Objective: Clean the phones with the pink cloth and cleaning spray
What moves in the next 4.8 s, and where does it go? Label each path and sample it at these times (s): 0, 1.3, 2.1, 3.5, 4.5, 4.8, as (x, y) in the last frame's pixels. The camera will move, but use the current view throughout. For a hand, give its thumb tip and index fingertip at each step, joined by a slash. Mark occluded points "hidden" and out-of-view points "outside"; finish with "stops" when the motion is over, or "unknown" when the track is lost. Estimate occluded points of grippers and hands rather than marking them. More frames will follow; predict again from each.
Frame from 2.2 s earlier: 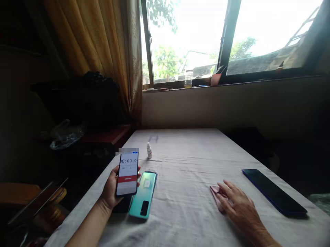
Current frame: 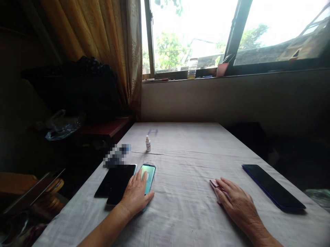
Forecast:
teal-backed phone: (146, 181) (162, 185) (181, 198) stops
small white spray bottle: (148, 144) (148, 144) (147, 142) (182, 174) (181, 171) (181, 171)
pink cloth: (214, 185) hidden hidden (204, 158) (193, 167) (192, 167)
left hand: (153, 192)/(150, 175) (158, 175)/(158, 168) (148, 141)/(145, 139) (184, 166)/(179, 158) (184, 175)/(185, 160) (183, 175)/(186, 162)
right hand: (218, 189)/(214, 180) (214, 184)/(209, 182) (214, 183)/(210, 181) (202, 158)/(201, 159) (191, 166)/(189, 167) (191, 167)/(189, 168)

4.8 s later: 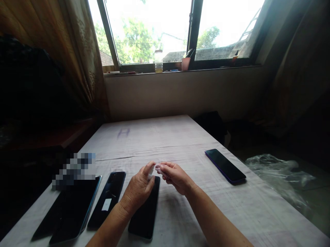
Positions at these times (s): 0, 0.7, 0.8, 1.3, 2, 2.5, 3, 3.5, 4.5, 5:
teal-backed phone: (146, 211) (146, 211) (146, 211) (146, 211) (146, 211) (148, 210) (149, 207) (156, 209) stops
small white spray bottle: (151, 174) (150, 173) (149, 173) (120, 151) (121, 159) stops
pink cloth: (159, 168) (159, 170) (158, 169) (167, 169) (171, 179) (160, 180) (164, 181) (178, 191) hidden hidden
left hand: (152, 178)/(155, 163) (150, 177)/(153, 162) (150, 177)/(153, 163) (127, 148)/(125, 145) (130, 178)/(120, 161) (147, 231)/(143, 195) (145, 233)/(145, 194) (146, 239)/(151, 193) (148, 218)/(148, 193) (147, 221)/(148, 194)
right hand: (157, 169)/(157, 169) (156, 170)/(156, 170) (156, 170)/(155, 170) (164, 169)/(163, 166) (166, 178)/(165, 179) (162, 183)/(156, 183) (167, 186)/(159, 185) (182, 193)/(175, 189) (179, 199)/(171, 196) (181, 199)/(173, 196)

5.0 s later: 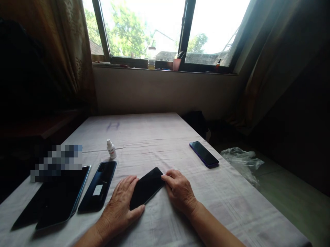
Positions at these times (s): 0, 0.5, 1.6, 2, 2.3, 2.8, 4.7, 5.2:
eyeglasses: hidden hidden hidden hidden hidden hidden (145, 201) (123, 160)
left hand: (137, 203)/(138, 180) (138, 205)/(139, 180) (134, 209)/(138, 181) (135, 210)/(138, 182) (134, 210)/(138, 182) (132, 208)/(138, 180) (138, 196)/(157, 198) (93, 163)/(99, 166)
right hand: (168, 181)/(161, 179) (167, 181)/(159, 178) (165, 175)/(160, 171) (166, 180)/(158, 176) (165, 178)/(158, 175) (162, 177)/(157, 176) (166, 177)/(158, 174) (164, 177)/(159, 173)

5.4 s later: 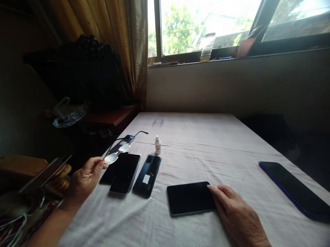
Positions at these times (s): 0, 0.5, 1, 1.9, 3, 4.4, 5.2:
dark blue phone with label: (123, 143) (123, 143) (123, 143) (127, 142) (125, 169) (135, 166) (135, 166)
teal-backed phone: (191, 198) (191, 198) (191, 198) (191, 198) (191, 198) (202, 204) (200, 204)
pink cloth: hidden hidden hidden hidden hidden (218, 188) (222, 194)
eyeglasses: (118, 152) (129, 137) (133, 133) (137, 128) stops
left hand: (103, 162)/(104, 161) (122, 145)/(119, 143) unknown
right hand: (216, 196)/(208, 187) (217, 194)/(208, 186) (217, 193)/(208, 186) (218, 192)/(208, 185) (215, 192)/(207, 185) (227, 194)/(215, 190) (225, 197)/(214, 193)

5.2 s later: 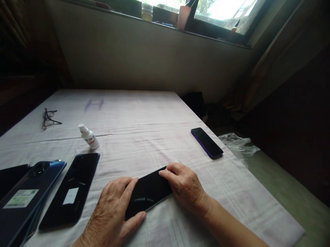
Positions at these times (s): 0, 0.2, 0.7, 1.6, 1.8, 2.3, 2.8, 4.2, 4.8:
left hand: (139, 208)/(139, 181) (138, 208)/(138, 181) (131, 218)/(133, 185) (126, 220)/(135, 187) (126, 218)/(133, 186) (124, 211)/(128, 183) (125, 210)/(129, 182) (126, 207)/(130, 180) (125, 215)/(130, 184)
right hand: (169, 174)/(160, 174) (167, 175)/(158, 175) (175, 178)/(169, 176) (176, 186)/(168, 182) (173, 191)/(163, 188) (170, 188)/(161, 184) (174, 182)/(166, 181) (171, 189)/(160, 190) (169, 187)/(161, 184)

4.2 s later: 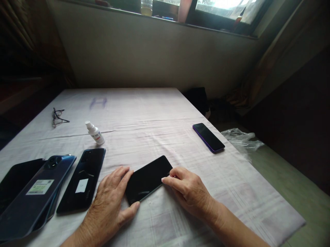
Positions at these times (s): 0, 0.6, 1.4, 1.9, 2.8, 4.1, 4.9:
teal-backed phone: (148, 180) (148, 181) (148, 181) (148, 181) (146, 181) (151, 184) (156, 188)
pink cloth: hidden hidden hidden hidden hidden (171, 156) (173, 165)
left hand: (131, 196)/(134, 172) (130, 203)/(135, 176) (130, 202)/(135, 176) (131, 203)/(135, 175) (133, 202)/(136, 174) (136, 209)/(139, 181) (139, 211)/(148, 188)
right hand: (172, 180)/(162, 181) (171, 178)/(163, 176) (171, 178)/(162, 176) (167, 185)/(158, 186) (161, 170)/(154, 170) (171, 156)/(167, 153) (177, 168)/(171, 168)

